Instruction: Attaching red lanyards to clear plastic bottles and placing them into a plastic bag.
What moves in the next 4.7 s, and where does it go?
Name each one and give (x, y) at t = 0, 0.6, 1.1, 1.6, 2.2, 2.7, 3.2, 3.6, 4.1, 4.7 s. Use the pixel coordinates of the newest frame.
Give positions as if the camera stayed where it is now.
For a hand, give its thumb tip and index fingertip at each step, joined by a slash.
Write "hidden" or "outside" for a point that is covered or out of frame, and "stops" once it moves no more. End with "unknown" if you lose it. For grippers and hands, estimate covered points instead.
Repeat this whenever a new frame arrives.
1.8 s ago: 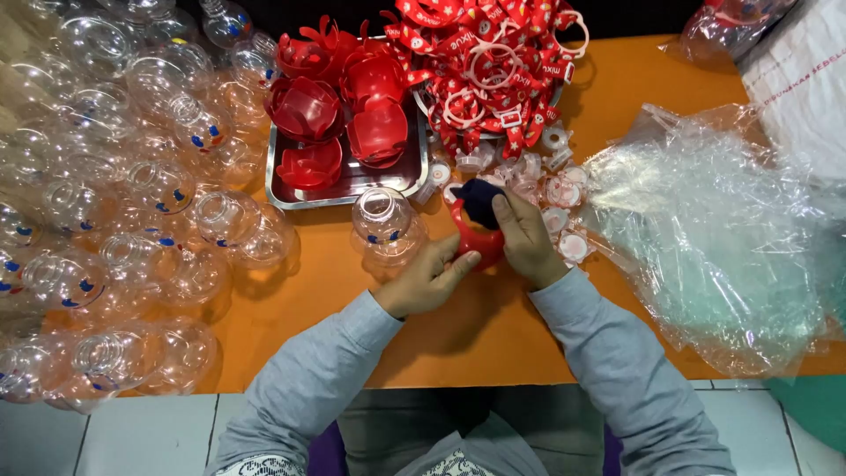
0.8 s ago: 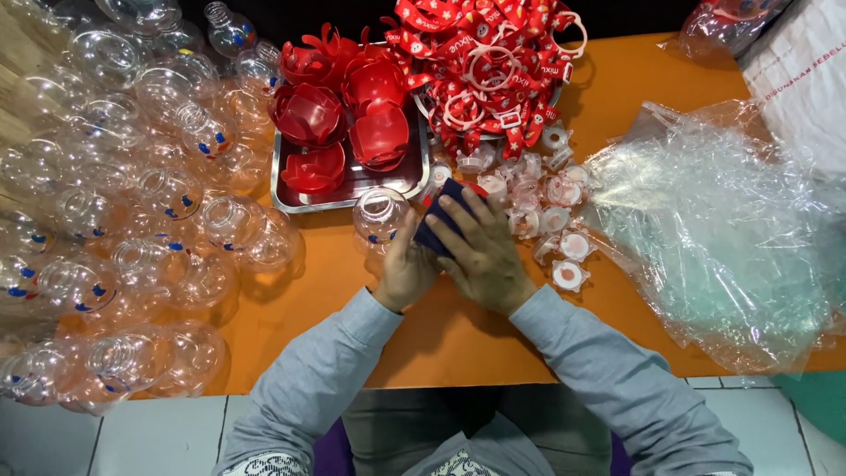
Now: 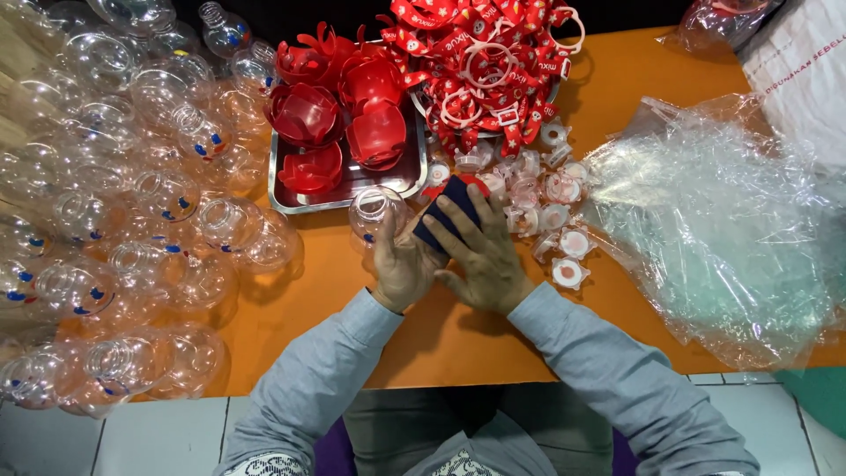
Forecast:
red curved plastic shell: (452, 212) (469, 209) (450, 218) (441, 222) (441, 229) (444, 231) stops
dark blue cloth: (447, 216) (505, 186) (453, 232) (438, 231) (444, 225) (438, 234) (442, 229) (457, 202) (450, 210) (445, 219)
left hand: (383, 204)/(455, 190) (452, 217)/(464, 193) (424, 196)/(460, 186) (421, 199)/(450, 203) (425, 207)/(455, 210) (428, 205)/(455, 214) (429, 208)/(457, 216) (427, 207)/(456, 215) (431, 204)/(458, 214) (425, 201)/(459, 215)
right hand: (432, 276)/(427, 216) (502, 207)/(488, 176) (458, 240)/(438, 225) (441, 248)/(435, 219) (451, 245)/(441, 230) (436, 228)/(430, 221) (430, 241)/(427, 228) (468, 212)/(464, 204) (452, 236)/(446, 214) (434, 223)/(434, 215)

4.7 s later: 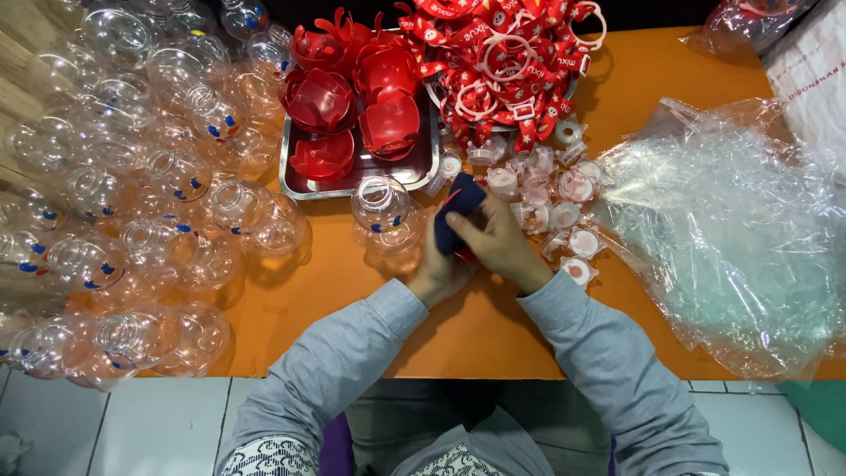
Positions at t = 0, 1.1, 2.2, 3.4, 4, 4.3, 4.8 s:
dark blue cloth: (457, 212) (455, 229) (461, 222) (455, 225) (467, 206) (469, 205) (459, 217)
right hand: (446, 215)/(446, 207) (466, 250)/(453, 240) (446, 231)/(450, 220) (454, 240)/(453, 234) (483, 218)/(480, 205) (486, 215)/(484, 202) (462, 231)/(459, 221)

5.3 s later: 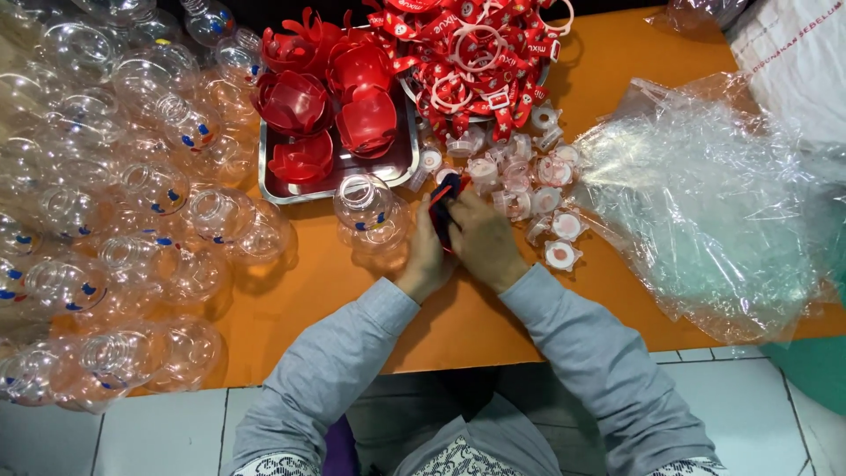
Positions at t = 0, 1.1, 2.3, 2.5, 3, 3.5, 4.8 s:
dark blue cloth: (444, 208) (456, 237) (451, 229) (448, 218) (460, 195) (448, 232) (458, 222)
right hand: (450, 221)/(445, 211) (467, 249)/(456, 243) (444, 235)/(442, 221) (444, 219)/(440, 202) (470, 209)/(470, 200) (446, 246)/(443, 241) (460, 225)/(455, 190)

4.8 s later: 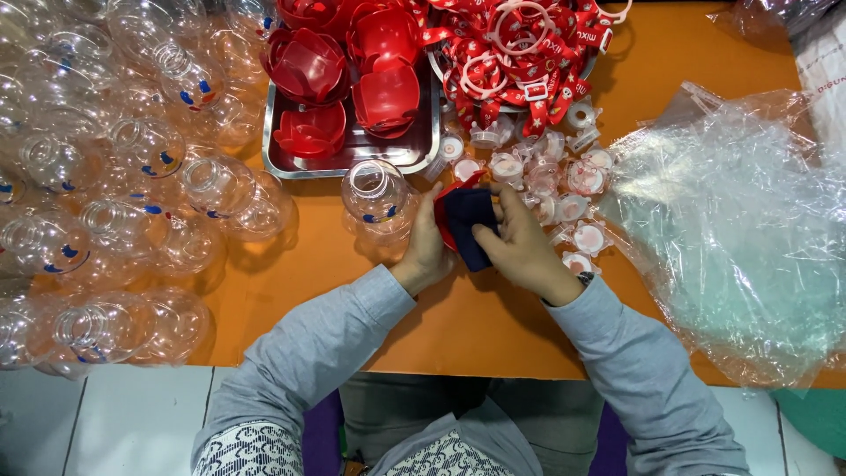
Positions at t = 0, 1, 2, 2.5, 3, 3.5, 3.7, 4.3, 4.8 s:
dark blue cloth: (471, 223) (471, 225) (479, 205) (444, 212) (456, 224) (448, 216) (447, 208) (479, 169) (456, 208)
right hand: (473, 227)/(472, 188) (480, 224)/(469, 193) (471, 215)/(481, 198) (452, 266)/(435, 228) (469, 262)/(452, 238) (453, 248)/(439, 233) (440, 215)/(431, 204) (482, 190)/(476, 183) (446, 220)/(437, 208)

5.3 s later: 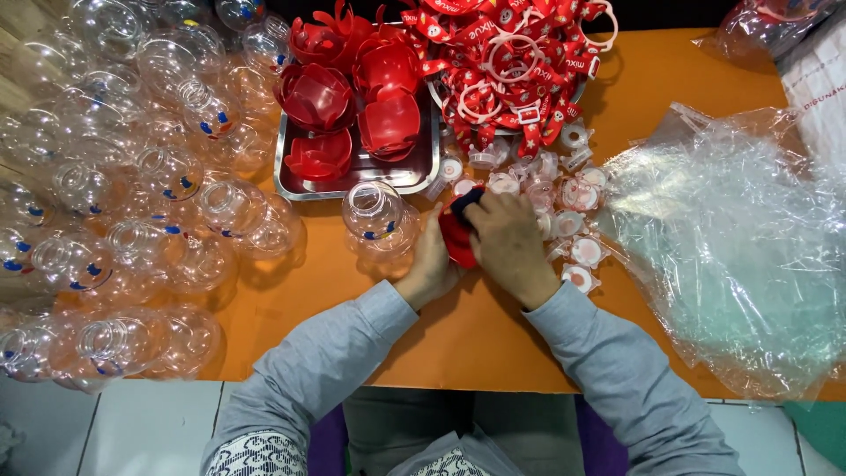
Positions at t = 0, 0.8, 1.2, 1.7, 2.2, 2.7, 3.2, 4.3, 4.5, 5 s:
dark blue cloth: (467, 205) (458, 223) (449, 223) (471, 199) (462, 217) (463, 198) (472, 217) (468, 195) (459, 212) (458, 248)
right hand: (475, 235)/(470, 218) (451, 224)/(453, 215) (459, 237)/(448, 227) (480, 201)/(472, 192) (460, 210)/(451, 205) (468, 211)/(465, 205) (466, 224)/(461, 201) (477, 212)/(477, 203) (468, 231)/(464, 219) (469, 262)/(458, 251)

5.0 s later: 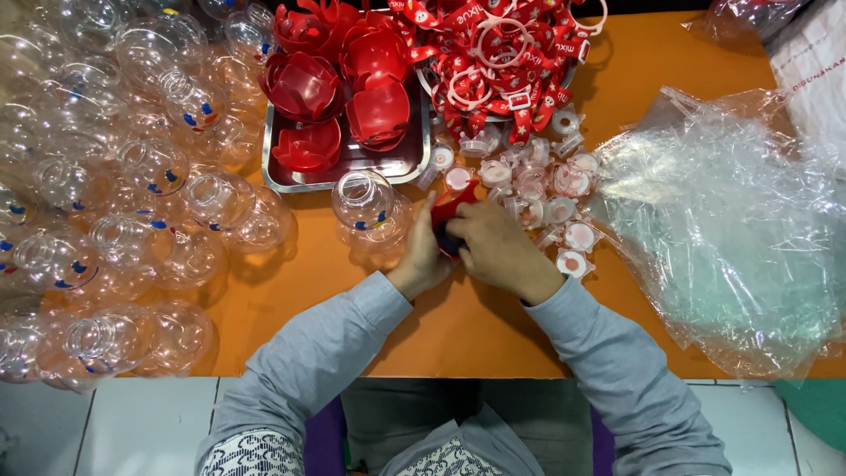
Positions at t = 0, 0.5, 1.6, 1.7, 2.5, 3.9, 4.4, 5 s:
red curved plastic shell: (453, 216) (453, 220) (450, 222) (451, 221) (454, 221) (460, 191) (457, 198) (457, 201)
dark blue cloth: (449, 237) (450, 227) (449, 216) (450, 213) (449, 219) (496, 179) (474, 179) (446, 208)
left hand: (432, 188)/(460, 200) (437, 189)/(465, 204) (437, 190)/(456, 203) (437, 189)/(459, 203) (438, 191)/(462, 201) (451, 192)/(465, 192) (450, 192)/(459, 201) (467, 237)/(473, 230)
right hand: (462, 251)/(450, 239) (466, 231)/(460, 225) (439, 223)/(439, 216) (439, 216)/(442, 212) (464, 234)/(458, 217) (488, 191)/(489, 164) (473, 203)/(467, 164) (452, 228)/(435, 198)

